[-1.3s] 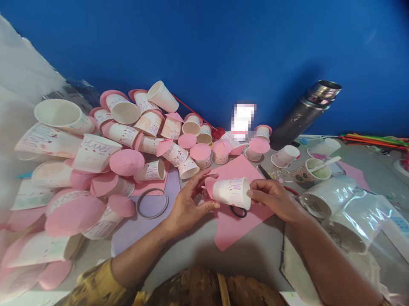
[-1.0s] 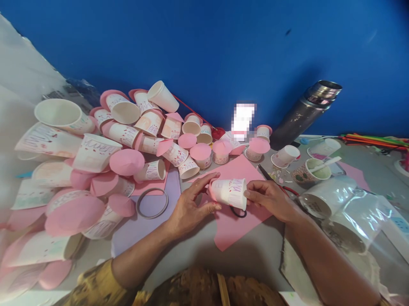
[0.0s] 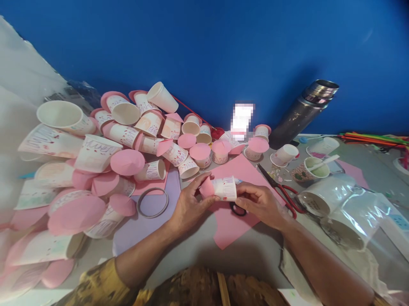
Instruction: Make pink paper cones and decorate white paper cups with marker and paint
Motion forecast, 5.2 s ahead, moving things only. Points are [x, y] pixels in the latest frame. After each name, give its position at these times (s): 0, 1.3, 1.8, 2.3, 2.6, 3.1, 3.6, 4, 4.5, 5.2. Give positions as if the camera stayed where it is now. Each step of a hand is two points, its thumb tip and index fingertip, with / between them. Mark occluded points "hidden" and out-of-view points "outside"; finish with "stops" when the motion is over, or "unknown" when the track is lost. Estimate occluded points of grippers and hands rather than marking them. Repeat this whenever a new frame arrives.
decorated white paper cup: [225, 189] [208, 188] [216, 196] [223, 211] [219, 202] [221, 210] [222, 213] [224, 214] [221, 212] [222, 216]
white glue stick: [238, 181] [243, 181] [246, 203] [249, 199] [252, 199] [247, 210] [247, 204] [253, 198] [248, 225] [257, 206]
left hand: [218, 194]/[211, 173] [215, 199]/[209, 178] [217, 205]/[220, 184] [214, 219]/[231, 197] [218, 210]/[225, 188] [219, 221]/[232, 198] [222, 226]/[234, 201] [217, 223]/[235, 201] [222, 225]/[235, 204] [222, 235]/[236, 208]
right hand: [235, 198]/[234, 200] [245, 184]/[245, 183] [245, 205]/[241, 202] [248, 197]/[246, 198] [251, 197]/[250, 199] [244, 208]/[240, 208] [248, 201]/[245, 202] [251, 199]/[249, 201] [245, 222]/[241, 224] [252, 204]/[248, 204]

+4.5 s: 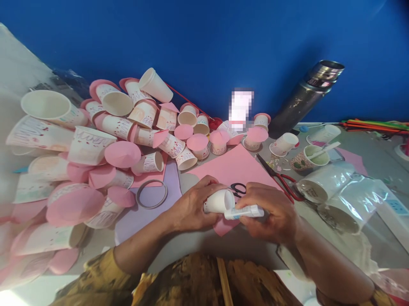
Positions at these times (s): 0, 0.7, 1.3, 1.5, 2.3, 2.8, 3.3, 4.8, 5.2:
decorated white paper cup: [219, 201] [219, 205] [219, 206] [221, 207] [221, 206] [210, 181] [179, 168] [197, 198] [194, 204]
white glue stick: [244, 212] [254, 194] [245, 204] [248, 198] [245, 208] [256, 172] [240, 171] [227, 176] [227, 176]
left hand: [220, 214]/[232, 193] [220, 223]/[234, 197] [222, 222]/[234, 200] [220, 223]/[235, 199] [217, 213]/[232, 192] [217, 193]/[215, 173] [184, 177]/[182, 164] [205, 207]/[202, 183] [201, 209]/[200, 181]
right hand: [242, 210]/[238, 212] [249, 192]/[245, 192] [245, 200]/[239, 201] [247, 197]/[240, 198] [247, 205]/[242, 208] [254, 177]/[251, 171] [242, 170]/[241, 166] [205, 197]/[204, 183] [201, 203]/[197, 185]

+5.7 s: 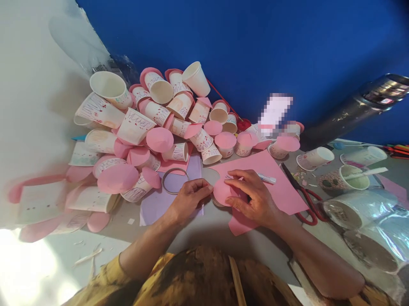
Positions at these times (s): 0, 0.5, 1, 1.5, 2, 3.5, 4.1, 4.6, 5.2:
left hand: [217, 185]/[210, 195] [219, 189]/[211, 195] [219, 189]/[212, 196] [222, 193]/[212, 199] [221, 194]/[212, 199] [221, 188]/[212, 196] [221, 189]/[212, 195] [221, 187]/[211, 194] [226, 195]/[218, 172]
right hand: [227, 196]/[224, 183] [226, 196]/[223, 184] [225, 197]/[224, 183] [225, 197]/[223, 183] [223, 199]/[223, 183] [234, 187]/[235, 190] [233, 188]/[235, 190] [234, 186]/[237, 191] [236, 188]/[232, 176]

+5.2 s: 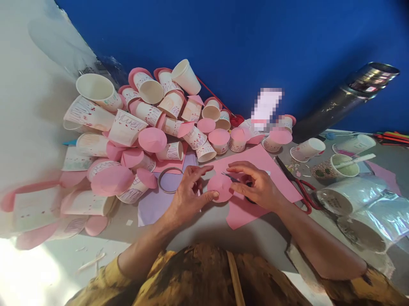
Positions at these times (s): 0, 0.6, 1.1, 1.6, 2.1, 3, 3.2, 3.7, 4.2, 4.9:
decorated white paper cup: hidden hidden hidden hidden hidden hidden hidden [224, 197] [228, 185] [232, 197]
pink paper cone: [220, 188] [220, 188] [221, 189] [223, 192] [224, 191] [222, 192] [223, 191] [215, 184] [220, 166] [217, 183]
left hand: [220, 191]/[212, 169] [218, 194]/[217, 177] [210, 198]/[213, 187] [219, 196]/[220, 180] [220, 200]/[216, 185] [217, 195]/[213, 172] [218, 196]/[214, 172] [224, 199]/[211, 166] [223, 184]/[230, 170] [214, 174]/[223, 175]
right hand: [230, 184]/[227, 172] [225, 193]/[221, 178] [231, 200]/[228, 187] [232, 194]/[235, 179] [228, 199]/[231, 176] [226, 201]/[231, 176] [225, 199]/[230, 175] [248, 183]/[247, 171] [243, 193]/[243, 196] [250, 195]/[254, 207]

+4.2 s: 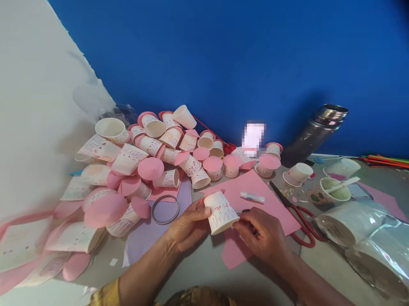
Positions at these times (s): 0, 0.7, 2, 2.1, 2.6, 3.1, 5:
decorated white paper cup: [220, 212] [225, 222] [218, 188] [218, 190] [185, 179] [164, 176] [134, 112]
pink paper cone: [212, 192] [209, 208] [212, 168] [212, 168] [175, 164] [151, 163] [145, 106]
left hand: [213, 211]/[223, 196] [205, 201]/[215, 201] [215, 216]/[210, 223] [212, 216]/[208, 224] [180, 199]/[177, 206] [153, 196]/[146, 203] unknown
right hand: [236, 222]/[237, 225] [244, 224]/[249, 238] [249, 211]/[247, 208] [248, 210]/[245, 209] [246, 212]/[242, 214] [243, 215]/[241, 218] [243, 217]/[242, 223]

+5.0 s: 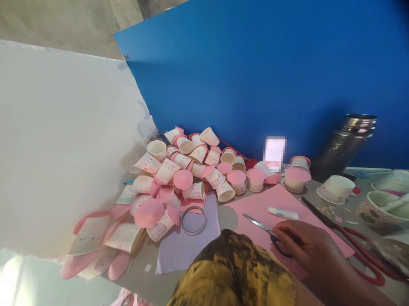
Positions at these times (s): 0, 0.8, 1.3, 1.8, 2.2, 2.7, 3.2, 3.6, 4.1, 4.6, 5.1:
plain white paper cup: [210, 137] [210, 137] [217, 137] [241, 171] [271, 214] [281, 201] [233, 190] [218, 143] [216, 157] stops
plain white paper cup: hidden hidden hidden hidden [254, 207] [227, 178] [194, 188] [241, 216] [232, 205] [257, 208] [257, 210]
right hand: [274, 230]/[274, 238] [273, 230]/[272, 241] [270, 234]/[270, 239] [268, 228]/[271, 195] [276, 222]/[271, 205] [284, 209]/[286, 194] [241, 197]/[240, 180] [223, 147]/[226, 135] [225, 157]/[226, 152] [261, 224]/[255, 195] [259, 226]/[262, 211]

